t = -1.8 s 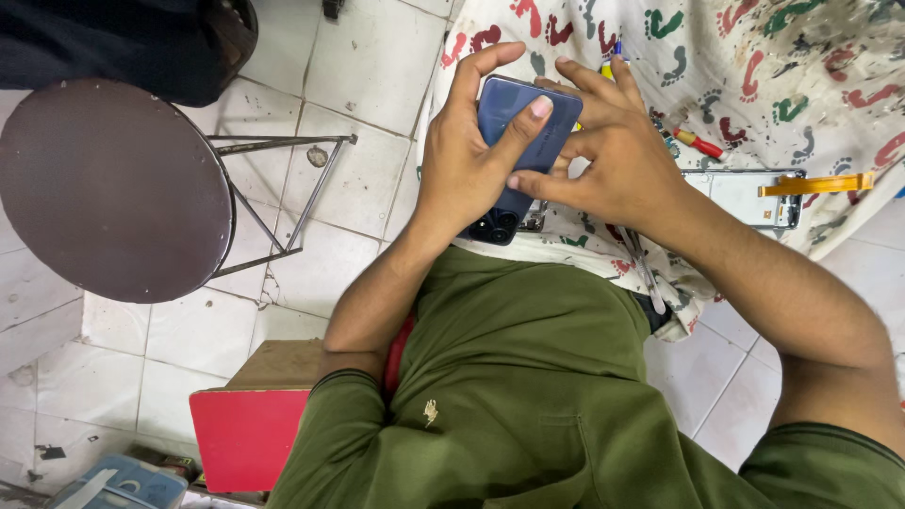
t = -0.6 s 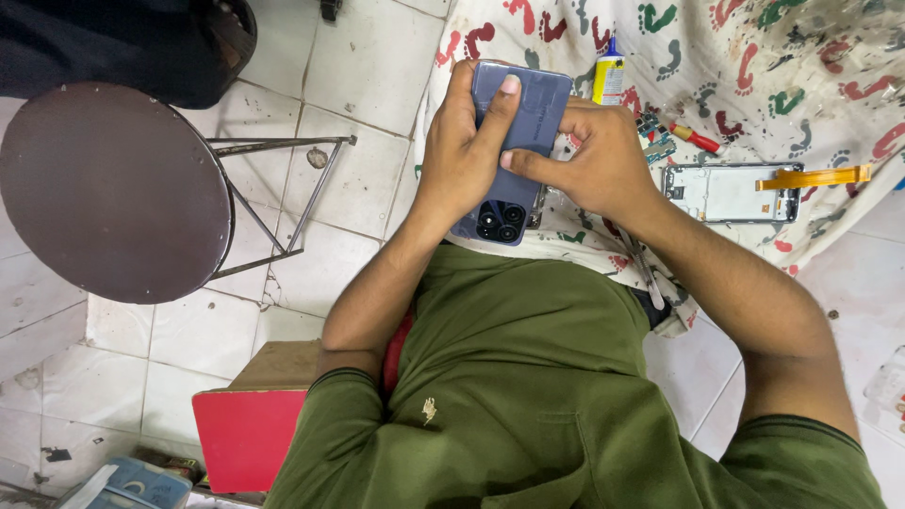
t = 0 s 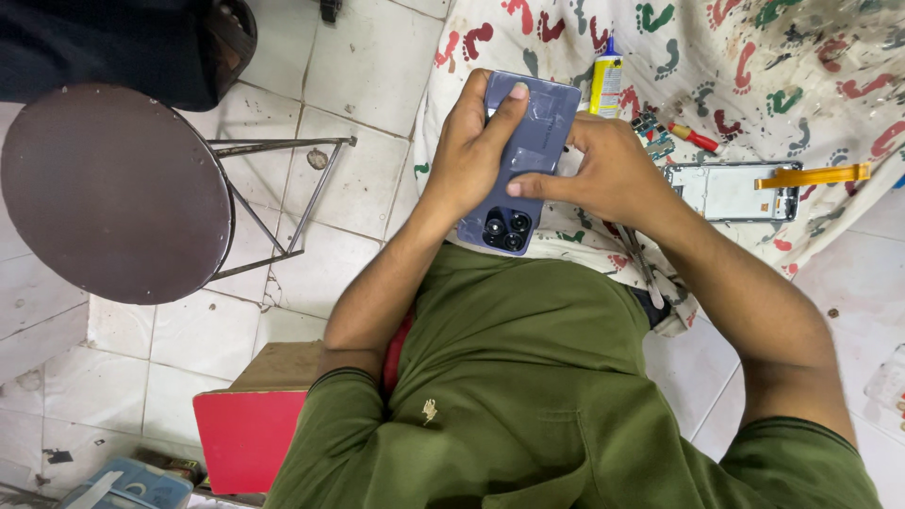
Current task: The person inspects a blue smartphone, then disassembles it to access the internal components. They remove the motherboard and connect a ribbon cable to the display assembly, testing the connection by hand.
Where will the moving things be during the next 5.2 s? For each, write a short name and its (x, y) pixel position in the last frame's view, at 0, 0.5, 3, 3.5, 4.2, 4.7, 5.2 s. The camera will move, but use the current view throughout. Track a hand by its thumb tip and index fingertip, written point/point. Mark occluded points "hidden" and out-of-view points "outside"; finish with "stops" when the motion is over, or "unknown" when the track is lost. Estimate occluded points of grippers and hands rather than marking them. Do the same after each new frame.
blue smartphone: (519, 161) (521, 187) (495, 133) (456, 77) (494, 130) (505, 73) (498, 103)
left hand: (518, 90)/(519, 98) (519, 99)/(554, 115) (486, 85)/(470, 52) (418, 47)/(382, 23) (453, 115)/(408, 86) (609, 164)/(588, 92) (608, 177)/(596, 123)
right hand: (517, 192)/(526, 157) (554, 209)/(540, 207) (624, 41)/(629, 53) (690, 143)/(602, 142) (582, 186)/(665, 154) (610, 156)/(752, 111) (617, 185)/(707, 126)

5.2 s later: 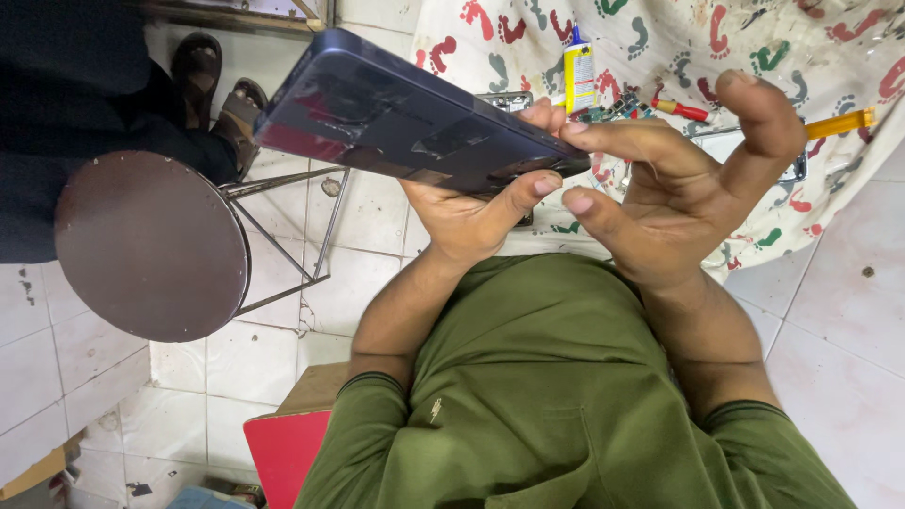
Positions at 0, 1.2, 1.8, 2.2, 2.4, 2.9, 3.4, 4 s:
blue smartphone: (424, 124) (444, 141) (452, 132) (496, 149) (510, 145) (560, 127) (542, 125) (562, 121)
left hand: (549, 175)/(527, 123) (538, 232)/(485, 86) (544, 233)/(537, 158) (575, 237)/(570, 187) (580, 234)/(571, 183) (600, 219)/(540, 137) (591, 205)/(519, 109) (597, 208)/(539, 126)
right hand: (567, 178)/(634, 107) (530, 183)/(560, 91) (578, 222)/(602, 210) (597, 207)/(633, 226) (600, 195)/(638, 212) (588, 155)/(602, 144) (554, 152)/(587, 132) (587, 74)/(612, 76)

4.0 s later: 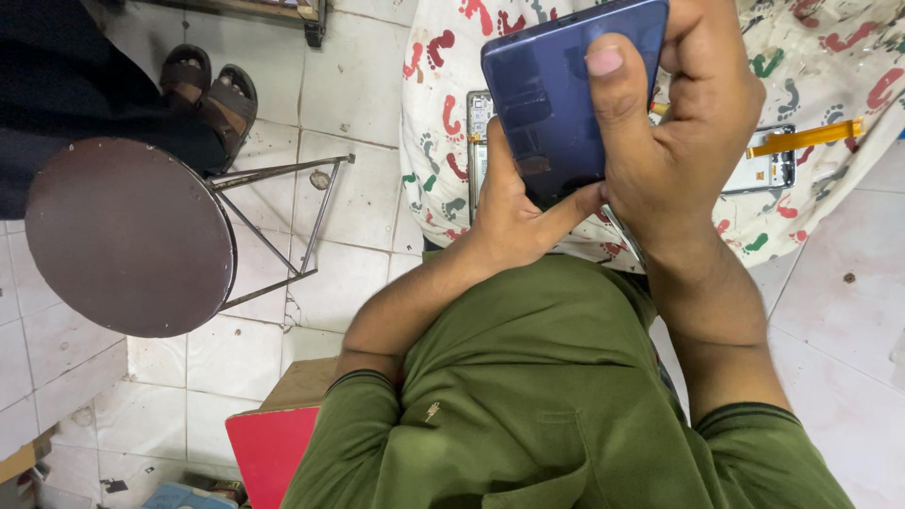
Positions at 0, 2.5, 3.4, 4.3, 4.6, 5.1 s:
blue smartphone: (568, 99) (424, 61) (511, 73) (537, 120) (562, 135) (575, 173)
left hand: (600, 191)/(545, 108) (451, 101)/(424, 59) (518, 137)/(491, 84) (500, 194)/(538, 112) (513, 205)/(575, 133) (515, 236)/(598, 205)
right hand: (597, 44)/(621, 51) outside/(569, 6) (544, 64)/outside (589, 157)/(568, 162) (611, 180)/(586, 178) (616, 152)/(655, 117)

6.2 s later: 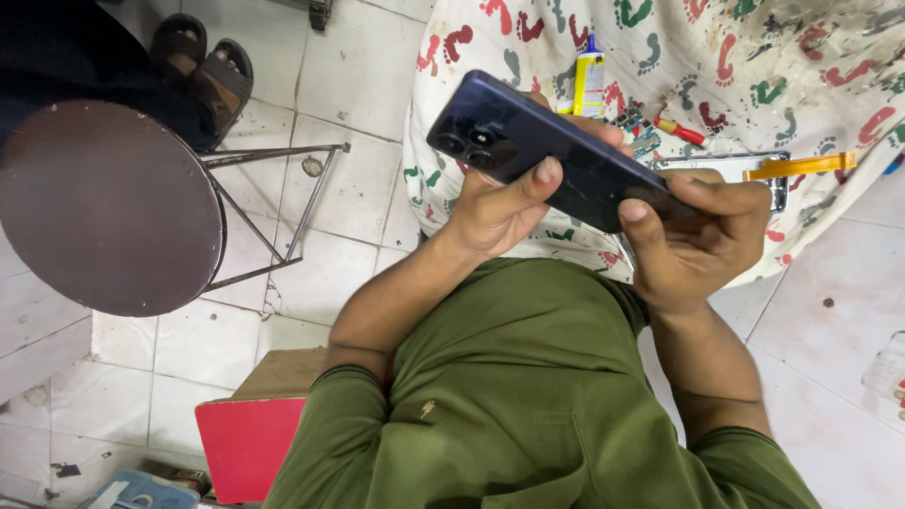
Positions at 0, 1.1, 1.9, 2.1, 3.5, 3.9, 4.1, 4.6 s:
blue smartphone: (566, 158) (554, 197) (510, 173) (505, 185) (544, 182) (541, 183) (537, 182) (544, 184)
thin dark metal tweezers: hidden hidden hidden hidden (621, 171) (618, 166) (609, 167) (618, 149)
left hand: (551, 169)/(567, 138) (576, 229)/(573, 195) (486, 140)/(515, 146) (494, 160)/(515, 163) (564, 178)/(569, 153) (560, 178)/(567, 151) (558, 171)/(566, 147) (560, 171)/(570, 144)
right hand: (635, 206)/(691, 196) (601, 215)/(625, 198) (677, 14)/(685, 10) outside (615, 180)/(657, 170) (617, 175)/(651, 171) (610, 175)/(645, 169) (616, 157)/(651, 146)

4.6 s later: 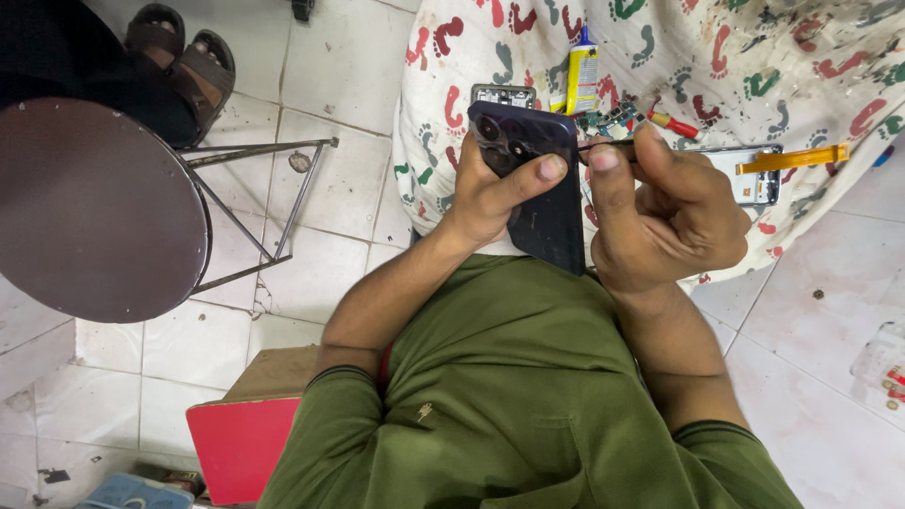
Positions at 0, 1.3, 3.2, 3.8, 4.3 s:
blue smartphone: (534, 181) (511, 173) (541, 151) (546, 170) (540, 144)
left hand: (551, 168)/(561, 139) (532, 178)/(540, 152) (567, 166)/(530, 152) (563, 197)/(540, 141) (559, 162)/(530, 123)
right hand: (608, 155)/(644, 144) (548, 200)/(568, 173) (642, 57)/(572, 56) (542, 185)/(550, 156) (598, 123)/(705, 41)

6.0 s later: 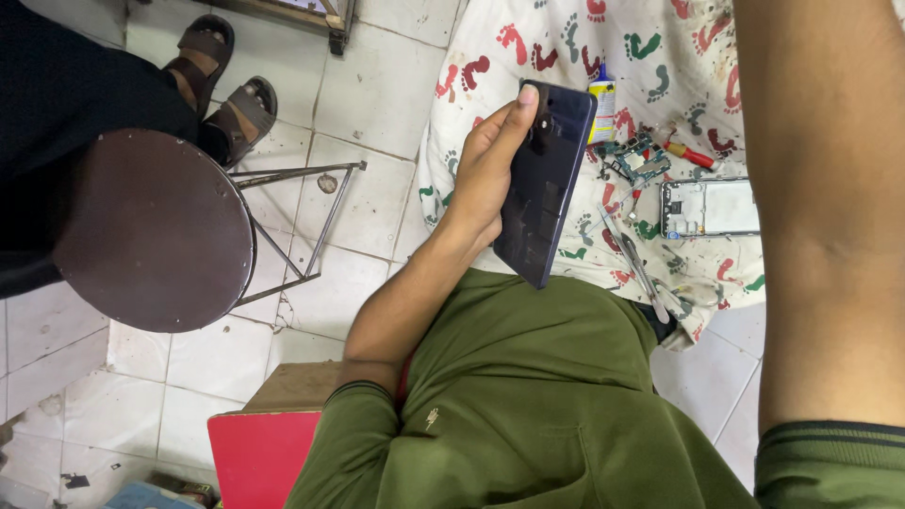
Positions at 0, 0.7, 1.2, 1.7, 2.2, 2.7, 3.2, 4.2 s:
blue smartphone: (543, 181) (524, 165) (512, 148) (537, 162) (538, 177) (562, 210) (562, 229) (657, 193)
left hand: (526, 96)/(561, 121) (506, 83)/(535, 112) (513, 82)/(500, 107) (554, 111)/(532, 128) (550, 105)/(553, 133) (596, 194)/(614, 166) (575, 202)/(627, 180) (635, 229)/(647, 155)

